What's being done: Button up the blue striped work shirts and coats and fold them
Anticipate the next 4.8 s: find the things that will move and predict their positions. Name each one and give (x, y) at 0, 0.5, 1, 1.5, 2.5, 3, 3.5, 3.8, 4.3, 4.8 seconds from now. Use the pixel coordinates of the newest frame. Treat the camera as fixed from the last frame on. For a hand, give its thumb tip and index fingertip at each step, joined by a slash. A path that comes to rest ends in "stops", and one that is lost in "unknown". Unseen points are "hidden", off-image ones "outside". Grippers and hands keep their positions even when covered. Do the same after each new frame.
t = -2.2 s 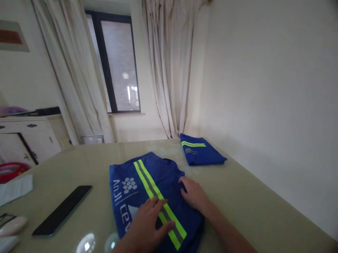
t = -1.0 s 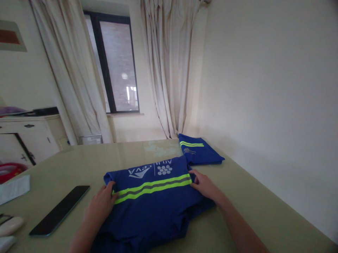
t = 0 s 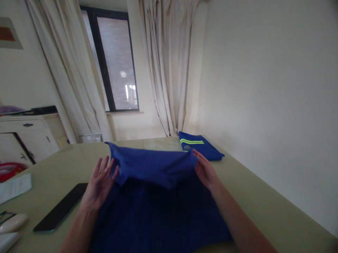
blue work shirt with reflective stripes and white logos: (157, 193) (157, 192) (157, 194) (158, 199) (158, 196) (157, 190) (154, 184) (154, 179) stops
left hand: (109, 169)/(102, 158) (139, 184)/(138, 175) (141, 189)/(141, 178) (136, 184)/(136, 188) (140, 183)/(139, 173) (146, 176)/(145, 169) (159, 188)/(156, 177) (151, 174)/(152, 171) (153, 189)/(148, 201) (156, 188)/(159, 186)
right hand: (196, 157)/(191, 153) (179, 176)/(177, 168) (176, 187)/(175, 175) unknown

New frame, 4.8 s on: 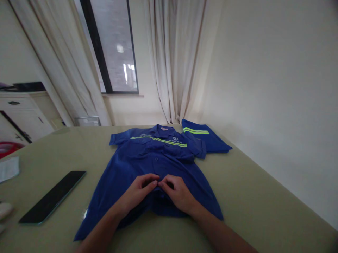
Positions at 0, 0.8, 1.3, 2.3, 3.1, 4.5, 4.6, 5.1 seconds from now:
blue work shirt with reflective stripes and white logos: (154, 169) (154, 168) (155, 168) (154, 168) (154, 175) (155, 175) (155, 176) (153, 190)
left hand: (158, 181)/(161, 178) (159, 179)/(157, 181) (161, 179)/(160, 186) (160, 177)/(160, 183) (161, 216)/(157, 217) (152, 182)/(157, 175) (151, 185)/(157, 176) (152, 218)/(162, 201)
right hand: (158, 182)/(161, 189) (159, 190)/(158, 192) (156, 190)/(157, 193) (158, 187)/(161, 184) (159, 188)/(155, 178) (161, 181)/(158, 171) (161, 181)/(157, 175) (157, 182)/(156, 180)

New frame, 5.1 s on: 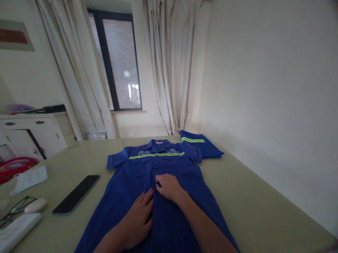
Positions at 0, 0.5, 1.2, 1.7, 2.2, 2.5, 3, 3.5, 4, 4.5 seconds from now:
blue work shirt with reflective stripes and white logos: (155, 191) (157, 188) (157, 192) (157, 194) (158, 191) (157, 190) (157, 196) (161, 205) (159, 201) (157, 201)
left hand: (154, 214)/(162, 200) (159, 173)/(158, 177) (159, 192)/(163, 180) (152, 187)/(157, 192) (154, 174)/(156, 173) (156, 173)/(157, 171) (154, 175)/(157, 168) (161, 196)/(162, 183) (157, 173)/(158, 176) (156, 172)/(157, 176)
right hand: (158, 185)/(157, 183) (159, 179)/(157, 181) (162, 175)/(159, 173) (158, 181)/(157, 181) (158, 178)/(157, 180) (158, 177)/(157, 181) (159, 179)/(158, 174) (160, 176)/(160, 172) (160, 182)/(159, 182) (158, 178)/(159, 180)

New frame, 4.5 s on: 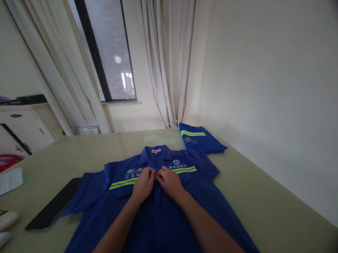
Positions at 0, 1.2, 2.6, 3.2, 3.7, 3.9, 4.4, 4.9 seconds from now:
blue work shirt with reflective stripes and white logos: (156, 202) (157, 204) (159, 208) (157, 220) (114, 177) (111, 174) (101, 177) (94, 174)
left hand: (154, 170)/(155, 174) (155, 167)/(159, 171) (140, 188)/(155, 182) (157, 217)/(163, 215) (68, 136)/(77, 134) (115, 150)/(119, 145) (141, 181)/(147, 175) (124, 182)/(116, 178)
right hand: (156, 177)/(157, 179) (163, 167)/(163, 167) unknown

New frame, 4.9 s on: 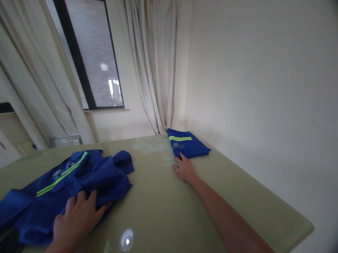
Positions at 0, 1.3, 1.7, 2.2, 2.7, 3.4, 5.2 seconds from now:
blue work shirt with reflective stripes and white logos: (71, 190) (66, 173) stops
blue work coat with reflective stripes: (187, 145) (163, 188) (162, 193) (137, 184) (135, 185) (162, 185) (156, 203)
left hand: (108, 195)/(99, 191) (140, 193)/(142, 177) (166, 226)/(174, 202) (95, 181)/(100, 173) (81, 182)/(89, 175) (138, 211)/(144, 193) unknown
right hand: (174, 165)/(175, 158) (155, 187)/(147, 185) (179, 164)/(177, 165) (172, 169)/(169, 167) (170, 178)/(167, 170) (184, 168)/(184, 162) (222, 239)/(210, 228)

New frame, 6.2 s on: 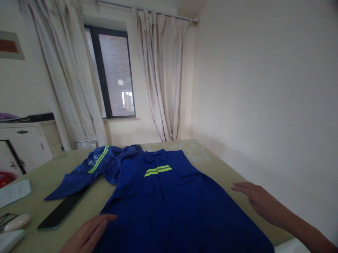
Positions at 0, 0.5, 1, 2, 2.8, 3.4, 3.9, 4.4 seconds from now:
blue work coat with reflective stripes: (166, 204) (160, 194) (159, 188) (157, 188) (160, 188) (158, 186) (156, 181) (157, 179)
left hand: (105, 222)/(114, 217) (147, 184)/(145, 176) (137, 177)/(133, 173) (107, 168)/(95, 163) (161, 192)/(160, 180) (147, 182)/(153, 178) (162, 198)/(163, 195) (157, 188)/(160, 188)
right hand: (240, 196)/(229, 191) (173, 177)/(175, 170) (174, 168)/(177, 165) (166, 174)/(166, 166) (163, 165)/(163, 160) (153, 218)/(158, 210) (161, 184)/(164, 189) (159, 193)/(161, 189)

